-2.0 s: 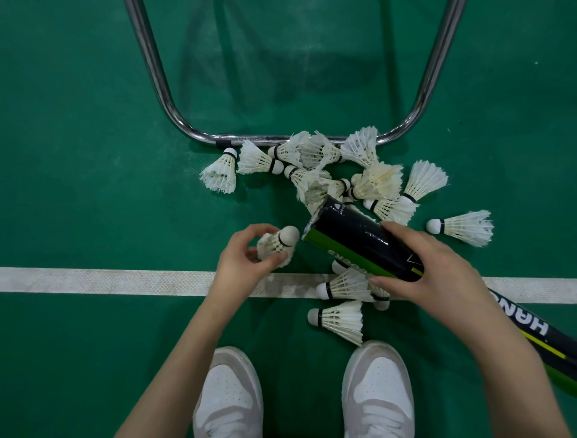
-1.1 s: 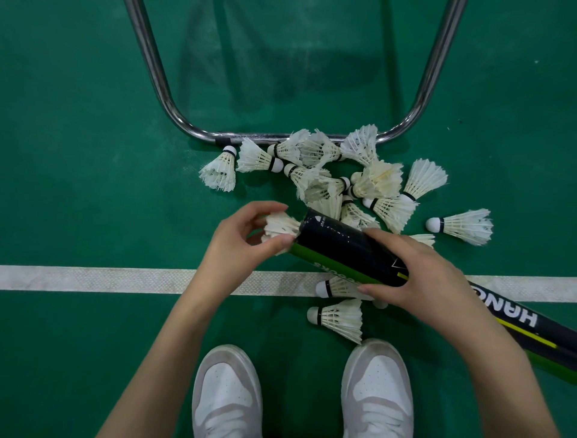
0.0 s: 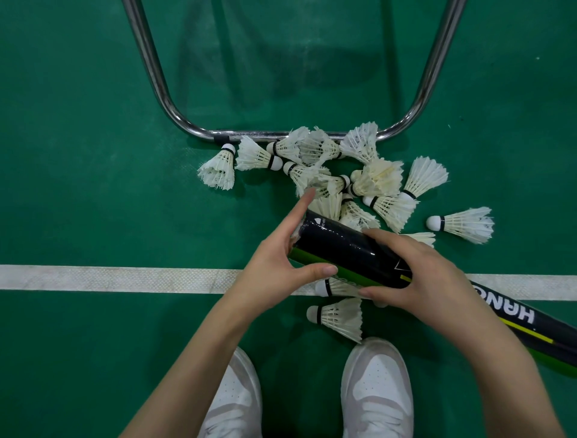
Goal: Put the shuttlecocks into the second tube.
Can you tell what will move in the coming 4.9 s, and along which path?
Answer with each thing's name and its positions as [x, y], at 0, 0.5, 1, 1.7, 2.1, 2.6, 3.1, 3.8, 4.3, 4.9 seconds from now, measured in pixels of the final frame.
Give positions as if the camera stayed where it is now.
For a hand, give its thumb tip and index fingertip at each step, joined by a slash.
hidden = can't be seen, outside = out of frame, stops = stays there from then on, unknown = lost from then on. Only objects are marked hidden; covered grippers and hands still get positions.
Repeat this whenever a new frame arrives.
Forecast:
black and green shuttlecock tube: [437, 291] [437, 289] [453, 297] [460, 303] [457, 303] [448, 301] [438, 295] [434, 293] [437, 296] [446, 303]
white feather shuttlecock: [325, 206] [325, 206] [325, 206] [322, 211] [312, 232] [282, 215] [300, 225] hidden hidden hidden
white feather shuttlecock: [326, 186] [326, 186] [326, 186] [326, 186] [326, 186] [326, 186] [326, 186] [326, 186] [326, 186] [290, 224]
left hand: [337, 269]/[318, 187] [331, 263]/[309, 188] [306, 211]/[295, 172] [316, 227]/[316, 193] [302, 222]/[294, 185] [267, 204]/[250, 167] [299, 230]/[290, 195] [330, 264]/[306, 192] [321, 261]/[296, 187] [279, 228]/[292, 189]
right hand: [356, 294]/[357, 231] [352, 287]/[355, 225] [372, 287]/[378, 226] [377, 289]/[386, 230] [376, 289]/[384, 230] [365, 291]/[371, 231] [355, 293]/[358, 234] [348, 291]/[351, 231] [354, 293]/[356, 232] [366, 290]/[372, 230]

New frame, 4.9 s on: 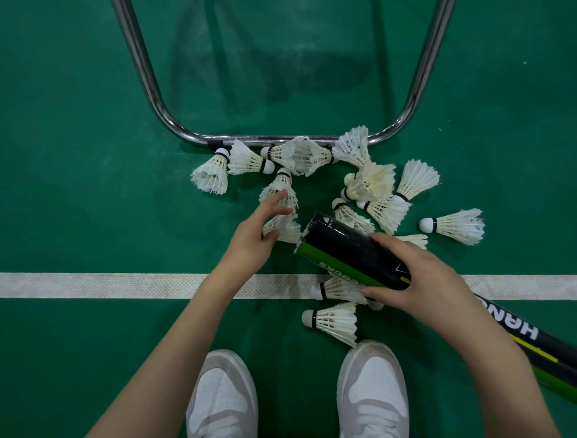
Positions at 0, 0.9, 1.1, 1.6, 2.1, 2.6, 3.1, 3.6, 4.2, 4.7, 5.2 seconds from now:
black and green shuttlecock tube: [438, 304] [435, 305] [435, 305] [433, 302] stops
white feather shuttlecock: [284, 228] [285, 226] [274, 223] [297, 219] hidden hidden hidden hidden hidden hidden hidden
white feather shuttlecock: [279, 187] [279, 187] [279, 187] [279, 187] [279, 187] [279, 187] [279, 187] [279, 187] [286, 193] [273, 221] [282, 227]
left hand: [274, 232]/[285, 192] [288, 228]/[288, 194] [278, 213]/[263, 184] [294, 229]/[281, 213] [323, 258]/[309, 217] [321, 260]/[312, 210] [322, 269]/[307, 199] [301, 234]/[281, 187] [285, 201]/[279, 162] [267, 213]/[256, 183] [285, 234]/[269, 183]
right hand: [360, 292]/[365, 232] [357, 294]/[362, 235] [357, 292]/[363, 234] [353, 292]/[359, 234] [350, 296]/[354, 236] [349, 298]/[352, 239] [341, 297]/[342, 238] [346, 295]/[350, 235] [350, 296]/[354, 236] [351, 296]/[356, 236] [344, 296]/[348, 237]

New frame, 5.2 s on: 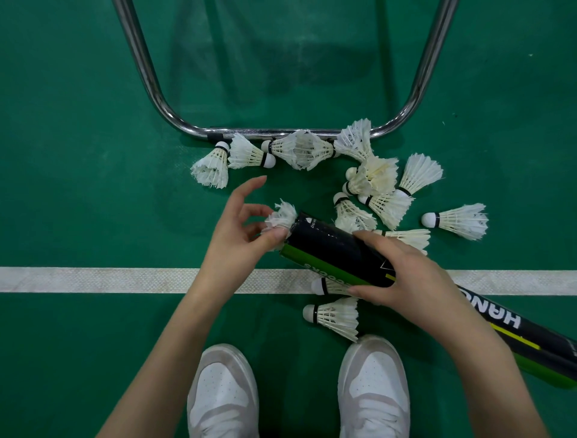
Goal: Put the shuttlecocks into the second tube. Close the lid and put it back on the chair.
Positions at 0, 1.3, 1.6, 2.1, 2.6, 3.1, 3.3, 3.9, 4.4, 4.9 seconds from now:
black and green shuttlecock tube: [430, 294] [426, 286] [440, 271] hidden hidden hidden hidden hidden hidden hidden
left hand: [285, 228]/[269, 176] [326, 252]/[310, 186] [333, 234]/[296, 157] unknown
right hand: [345, 290]/[349, 231] [341, 286]/[345, 223] [345, 270]/[349, 198] unknown

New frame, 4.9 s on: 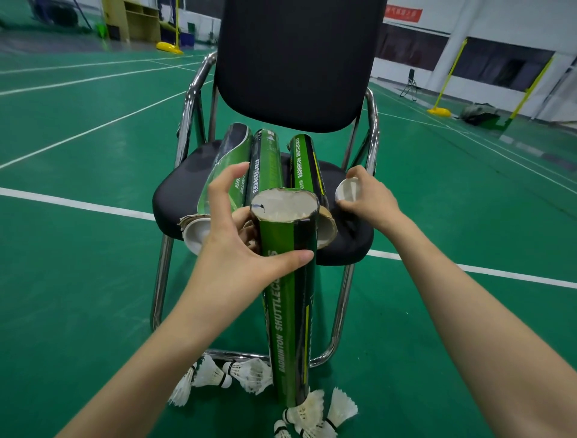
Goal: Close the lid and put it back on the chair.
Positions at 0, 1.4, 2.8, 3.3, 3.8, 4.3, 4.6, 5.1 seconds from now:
black and green shuttlecock tube: [288, 303] [270, 330] [238, 420] [239, 433] [237, 429] [244, 422] [230, 404] [191, 208]
white tube lid: [348, 191] [357, 183] [243, 386] [248, 412] [238, 401] [253, 403] outside hidden
left hand: [310, 261]/[260, 165] [299, 309]/[251, 204] [263, 429]/[239, 356] outside/[247, 363] [241, 436]/[237, 363] outside/[228, 370] outside/[209, 415] unknown
right hand: [337, 201]/[347, 178] [340, 197]/[348, 160] [221, 396]/[231, 340] [233, 406]/[231, 360] [241, 385]/[228, 349] [251, 413]/[260, 393] outside/[227, 390] unknown

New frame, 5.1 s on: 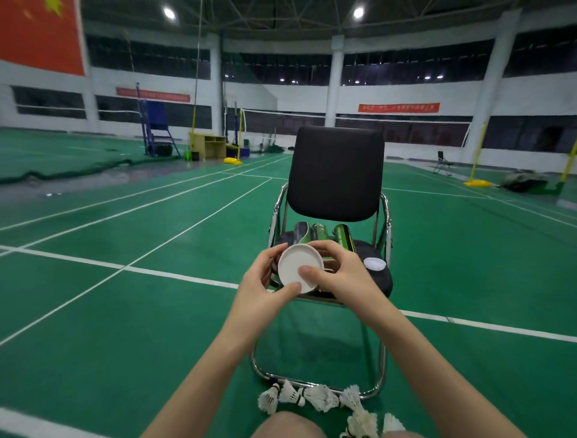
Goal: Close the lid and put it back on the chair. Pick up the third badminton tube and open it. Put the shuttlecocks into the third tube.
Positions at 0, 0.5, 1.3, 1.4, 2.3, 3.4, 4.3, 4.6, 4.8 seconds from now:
black and green shuttlecock tube: [299, 265] [281, 264] [285, 253] [285, 253] [293, 241] [293, 241] hidden hidden hidden
green shuttlecock tube: [319, 233] [319, 233] [324, 242] [325, 242] [332, 227] [400, 353] outside outside outside
white tube lid: [300, 268] [280, 292] [283, 276] [283, 276] hidden [304, 278] hidden hidden hidden
left hand: [302, 287]/[292, 248] [275, 299]/[281, 274] [278, 276]/[280, 258] [278, 276]/[280, 258] [305, 252]/[305, 232] [339, 354]/[343, 343] outside outside/[335, 436] outside/[331, 435]
right hand: [299, 267]/[302, 248] [290, 299]/[288, 280] [343, 272]/[340, 264] [343, 272]/[340, 263] [326, 262]/[329, 237] [375, 383]/[373, 337] outside outside outside

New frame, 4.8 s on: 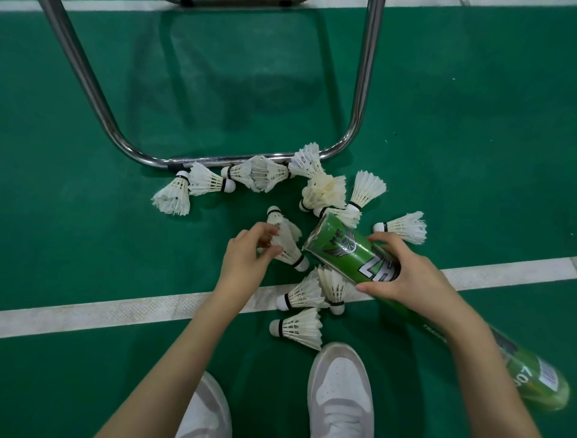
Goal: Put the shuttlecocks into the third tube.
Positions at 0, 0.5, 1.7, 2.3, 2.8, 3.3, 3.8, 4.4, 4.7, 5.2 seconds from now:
green shuttlecock tube: [435, 312] [430, 317] [419, 323] [433, 332] [432, 332] [429, 332] [425, 333] [422, 333] [422, 333] [436, 335]
white feather shuttlecock: [288, 249] [283, 227] hidden hidden hidden hidden hidden hidden hidden hidden
white feather shuttlecock: [283, 222] [283, 222] [283, 222] [295, 219] [279, 216] [276, 227] [298, 242] hidden hidden hidden
left hand: [281, 243]/[280, 231] [270, 222]/[273, 219] [310, 268]/[307, 255] [312, 232]/[301, 205] [278, 233]/[265, 213] [265, 233]/[264, 227] [289, 238]/[284, 223] [323, 275]/[310, 237] [321, 276]/[308, 227] [311, 277]/[300, 232]
right hand: [353, 288]/[365, 240] [349, 296]/[352, 244] [332, 305]/[334, 249] [354, 303]/[361, 254] [352, 303]/[358, 255] [350, 304]/[356, 254] [343, 309]/[349, 256] [338, 315]/[341, 260] [337, 312]/[342, 258] [356, 309]/[360, 257]

